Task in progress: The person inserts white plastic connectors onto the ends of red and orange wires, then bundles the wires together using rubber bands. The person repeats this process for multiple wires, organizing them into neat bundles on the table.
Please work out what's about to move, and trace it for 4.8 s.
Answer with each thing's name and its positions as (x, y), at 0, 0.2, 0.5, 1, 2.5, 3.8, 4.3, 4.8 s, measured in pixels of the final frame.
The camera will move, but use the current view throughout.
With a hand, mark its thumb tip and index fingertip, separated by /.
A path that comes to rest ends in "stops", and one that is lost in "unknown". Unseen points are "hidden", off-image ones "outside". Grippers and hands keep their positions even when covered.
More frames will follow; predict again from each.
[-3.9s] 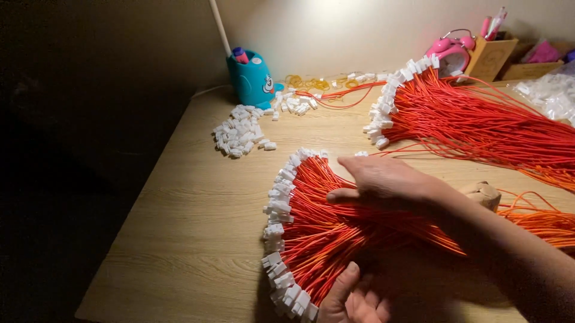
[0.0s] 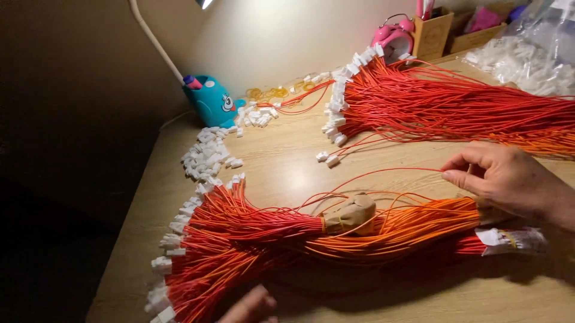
red and orange wire bundle with white connectors: (314, 235) (314, 235) (330, 230) (330, 228) (328, 245) (309, 227) (317, 227) (317, 228)
single red wire: (382, 170) (377, 167) (371, 183) (371, 183) hidden (324, 169) (334, 166) (335, 171)
left hand: (243, 310)/(227, 279) (263, 253)/(272, 230) (270, 189)/(259, 209) (286, 178)/(286, 163) (414, 133)/(393, 151) (427, 178)/(422, 180) (430, 185)/(431, 186) (440, 191)/(438, 196)
right hand: (449, 177)/(444, 174) (445, 176)/(441, 173) (502, 175)/(497, 176) (493, 168)/(488, 170) outside/(525, 283) (456, 177)/(459, 161) (474, 177)/(475, 176) (474, 192)/(473, 189)

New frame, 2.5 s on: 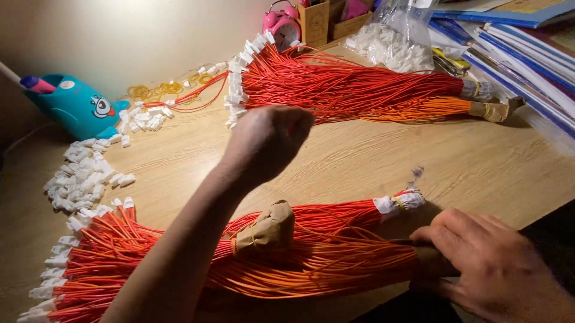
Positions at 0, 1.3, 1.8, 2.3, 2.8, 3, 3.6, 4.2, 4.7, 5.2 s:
red and orange wire bundle with white connectors: (247, 249) (225, 235) (231, 233) stops
single red wire: hidden (230, 167) (238, 162) (243, 167) (239, 170) (238, 168) (236, 165) (233, 168) (230, 170) (235, 167)
left hand: (305, 119)/(289, 140) (328, 160)/(325, 161) (331, 165)/(332, 167) (339, 170)/(339, 175) (350, 162)/(346, 156) (355, 161)/(352, 158) (347, 167)/(341, 170) stops
right hand: (412, 284)/(412, 235) (352, 153)/(352, 138) (365, 151)/(365, 150) (368, 164)/(366, 162) (364, 155)/(370, 154) (367, 155)/(372, 155) (362, 157)/(367, 159) (362, 159)/(368, 162) (362, 158)/(369, 161) (367, 156)/(372, 162)

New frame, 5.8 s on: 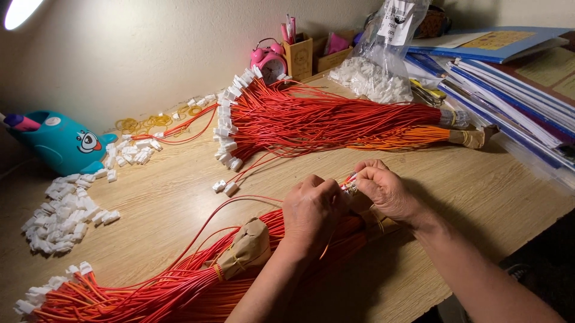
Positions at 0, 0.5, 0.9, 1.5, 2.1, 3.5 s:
red and orange wire bundle with white connectors: (223, 271) (219, 272) (221, 273) (222, 271) (224, 282) (225, 255)
single red wire: (225, 203) (229, 208) (234, 207) (238, 216) (210, 231) (210, 231)
left hand: (337, 195)/(333, 200) (344, 189)/(340, 193) (344, 194)/(344, 190) (356, 198)/(340, 181) (246, 237)/(229, 190) outside/(142, 271)
right hand: (355, 183)/(360, 189) (351, 188)/(357, 190) (358, 191)/(357, 186) (366, 179)/(365, 178) (326, 205)/(317, 185) (356, 211)/(312, 194)

